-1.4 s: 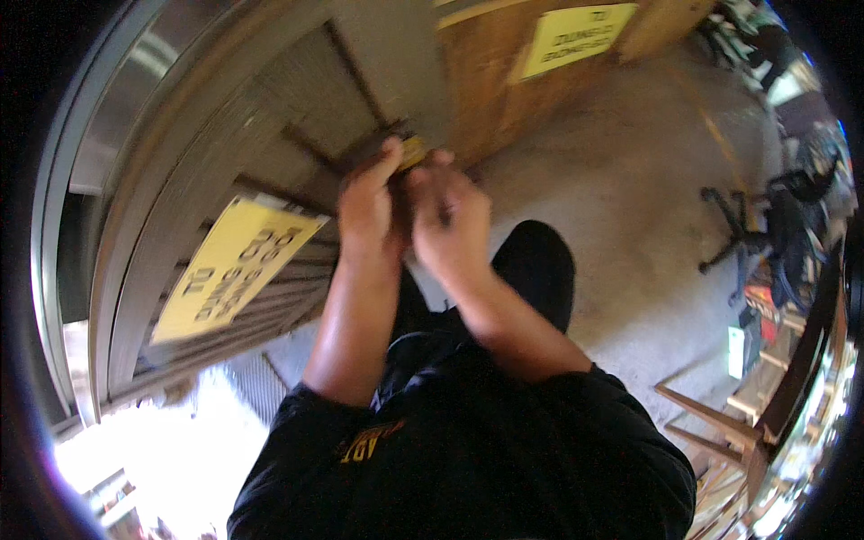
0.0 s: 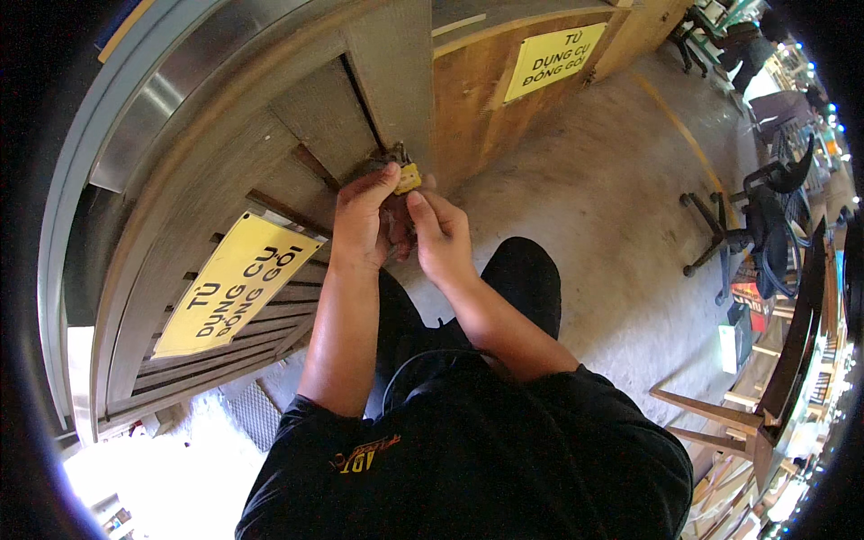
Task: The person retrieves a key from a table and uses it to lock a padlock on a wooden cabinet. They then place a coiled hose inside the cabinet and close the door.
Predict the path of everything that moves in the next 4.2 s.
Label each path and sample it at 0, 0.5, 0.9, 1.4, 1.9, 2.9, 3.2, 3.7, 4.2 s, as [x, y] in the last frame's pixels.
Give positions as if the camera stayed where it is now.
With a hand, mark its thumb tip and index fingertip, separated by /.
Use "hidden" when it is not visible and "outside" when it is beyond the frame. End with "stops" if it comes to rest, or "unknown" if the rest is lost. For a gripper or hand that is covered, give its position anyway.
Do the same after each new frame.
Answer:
brass padlock: [408, 177] [413, 187] [416, 176] [411, 184] [422, 185] [418, 177] [403, 179] [380, 167] hidden
small metal key: hidden hidden hidden hidden hidden [427, 224] [408, 246] [554, 254] [760, 401]
left hand: [390, 169]/[410, 179] [383, 171]/[409, 174] [387, 161]/[402, 167] [389, 166]/[402, 172] [395, 167]/[414, 174] [405, 187]/[414, 185] [391, 169]/[402, 172] [467, 329]/[460, 330] [652, 328]/[637, 331]
right hand: [410, 198]/[401, 220] [424, 201]/[414, 222] [417, 191]/[417, 206] [404, 195]/[401, 202] [410, 195]/[404, 199] [422, 190]/[411, 207] [412, 254]/[412, 271] [547, 257]/[543, 263] [761, 403]/[756, 400]

